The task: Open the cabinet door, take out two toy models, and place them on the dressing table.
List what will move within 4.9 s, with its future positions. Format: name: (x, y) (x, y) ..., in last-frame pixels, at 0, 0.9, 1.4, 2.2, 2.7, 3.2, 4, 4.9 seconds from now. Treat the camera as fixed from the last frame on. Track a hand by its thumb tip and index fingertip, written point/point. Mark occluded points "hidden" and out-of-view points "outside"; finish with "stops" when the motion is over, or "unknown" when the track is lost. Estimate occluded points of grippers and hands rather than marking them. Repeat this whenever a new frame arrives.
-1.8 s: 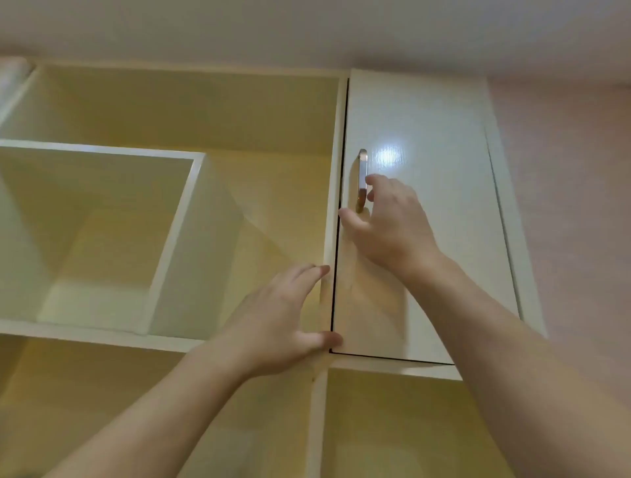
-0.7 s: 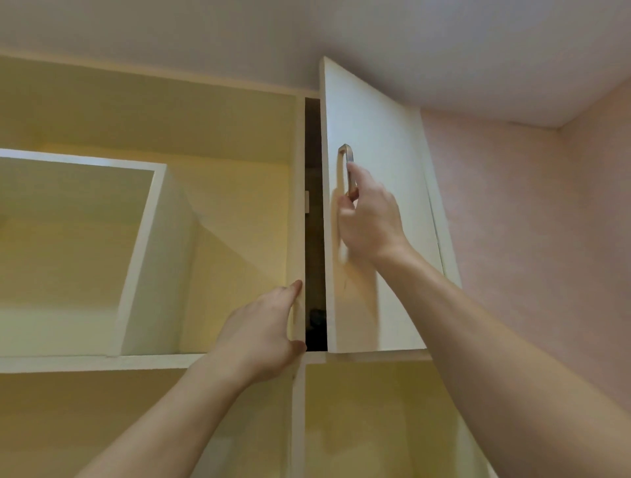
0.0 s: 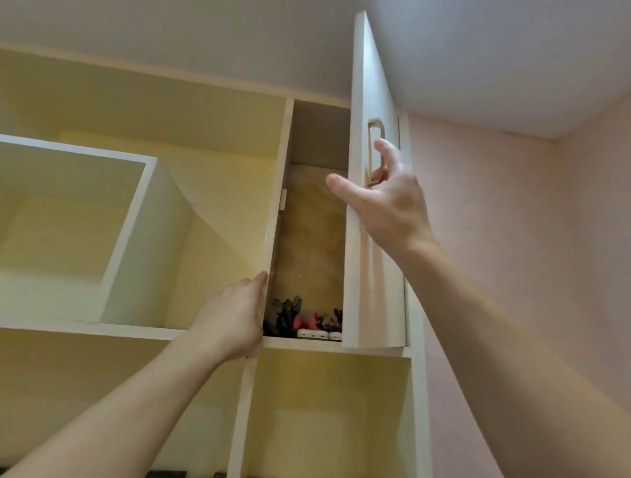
white cabinet door: (377, 207) (440, 201) (453, 203) (458, 225) stops
left hand: (251, 319)/(264, 264) (255, 324)/(262, 271) (267, 337)/(263, 267) (269, 335)/(262, 269) (274, 328)/(262, 266) (288, 316)/(284, 261) (311, 305)/(312, 284) (294, 306)/(306, 299)
right hand: (335, 172)/(378, 133) (459, 193)/(470, 155) (495, 201)/(510, 161) (460, 200)/(484, 150) (352, 230)/(369, 186) (316, 279)/(330, 242) (330, 294)/(338, 292) (339, 309)/(346, 307)

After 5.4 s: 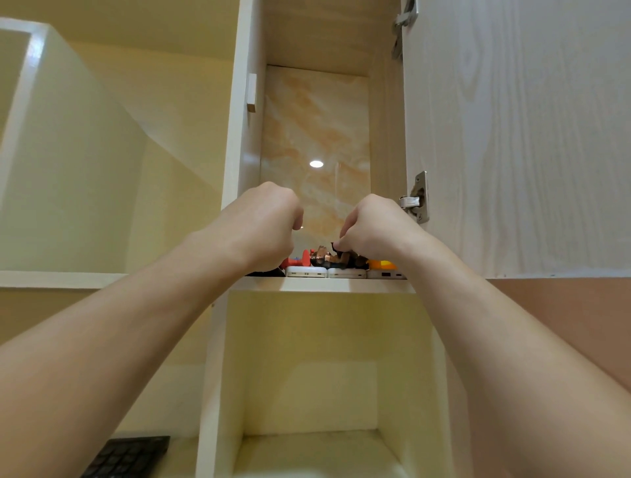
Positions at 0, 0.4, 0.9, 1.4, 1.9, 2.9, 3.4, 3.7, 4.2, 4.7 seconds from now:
green and black monster toy: hidden (292, 230) (294, 207) (280, 192) (223, 150) outside hidden hidden hidden hidden
figurine with spiky copper hair: (342, 251) (335, 239) (333, 199) (335, 180) (322, 156) (249, 59) outside hidden hidden hidden
left hand: (279, 234)/(298, 221) (288, 226)/(300, 212) (297, 212)/(307, 195) (291, 201)/(300, 179) (254, 186)/(260, 155) (85, 78)/(103, 9) unknown
right hand: (335, 243)/(343, 244) (338, 230)/(334, 228) (343, 202)/(334, 203) (343, 183)/(332, 177) (322, 165)/(313, 152) (255, 66)/(240, 49) unknown

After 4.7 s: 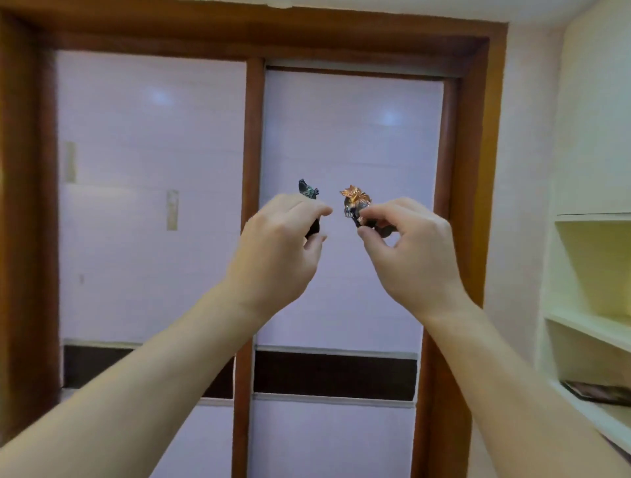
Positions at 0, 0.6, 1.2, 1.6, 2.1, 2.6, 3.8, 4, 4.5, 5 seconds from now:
green and black monster toy: (310, 199) (71, 264) outside hidden hidden hidden hidden hidden hidden hidden
figurine with spiky copper hair: (358, 207) (142, 270) outside outside hidden hidden hidden hidden hidden hidden
left hand: (314, 235)/(324, 211) (94, 311)/(95, 278) outside unknown
right hand: (364, 227)/(359, 214) (151, 294)/(147, 280) outside outside unknown

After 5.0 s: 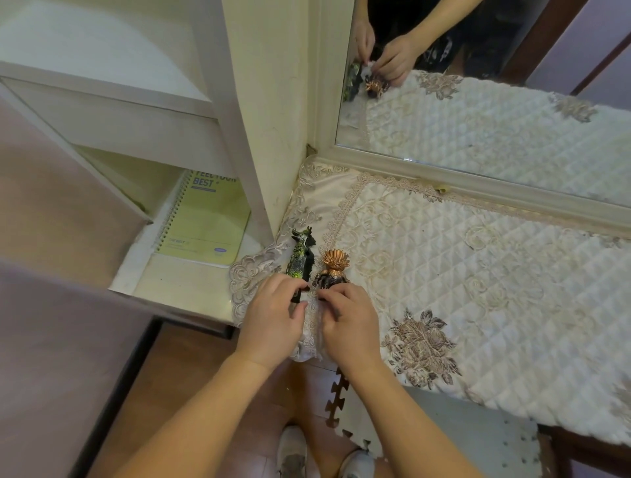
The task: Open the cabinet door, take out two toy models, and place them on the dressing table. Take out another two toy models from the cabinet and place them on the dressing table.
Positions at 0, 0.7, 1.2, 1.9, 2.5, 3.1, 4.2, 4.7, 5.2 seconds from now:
left hand: (303, 302)/(304, 285) (298, 300)/(291, 274) (304, 285)/(294, 232) (430, 321)/(415, 236) unknown
right hand: (324, 301)/(319, 290) (337, 297)/(337, 283) (361, 290)/(378, 247) outside/(614, 329) unknown

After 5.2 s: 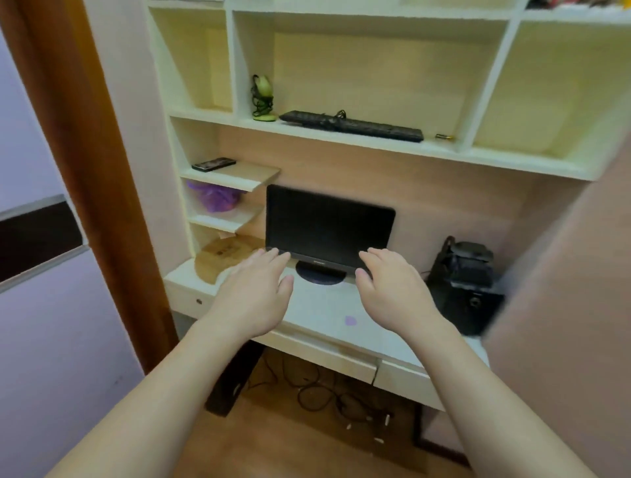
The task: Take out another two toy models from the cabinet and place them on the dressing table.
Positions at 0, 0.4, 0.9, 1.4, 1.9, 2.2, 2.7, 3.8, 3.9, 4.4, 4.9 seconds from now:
left hand: (291, 270)/(290, 246) (376, 261)/(374, 252) (468, 192)/(469, 169) (514, 93)/(510, 72) (536, 2)/outside outside outside outside/(573, 3) outside/(574, 3) outside outside
right hand: (362, 266)/(363, 265) (452, 279)/(456, 281) (529, 200)/(531, 200) (575, 91)/(572, 84) outside outside outside outside outside outside outside

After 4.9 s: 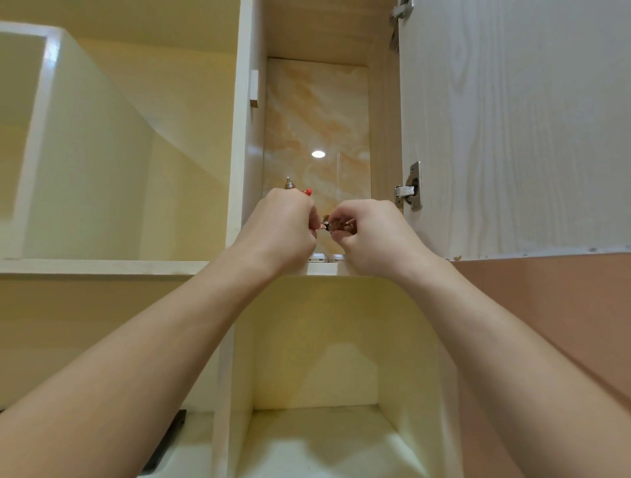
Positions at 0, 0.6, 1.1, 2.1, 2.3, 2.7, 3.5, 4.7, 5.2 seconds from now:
red Ultraman figure: (304, 197) (283, 182) (282, 203) (110, 289) outside hidden hidden hidden hidden
bronze monster toy: (340, 225) (336, 212) (346, 231) (256, 292) (112, 320) hidden hidden hidden hidden
left hand: (309, 225)/(320, 222) (300, 220)/(312, 216) (301, 256)/(310, 249) (149, 389)/(161, 378) outside unknown
right hand: (341, 232)/(328, 228) (332, 227)/(322, 218) (340, 257)/(331, 241) (252, 354)/(239, 329) (89, 399)/(66, 369) unknown

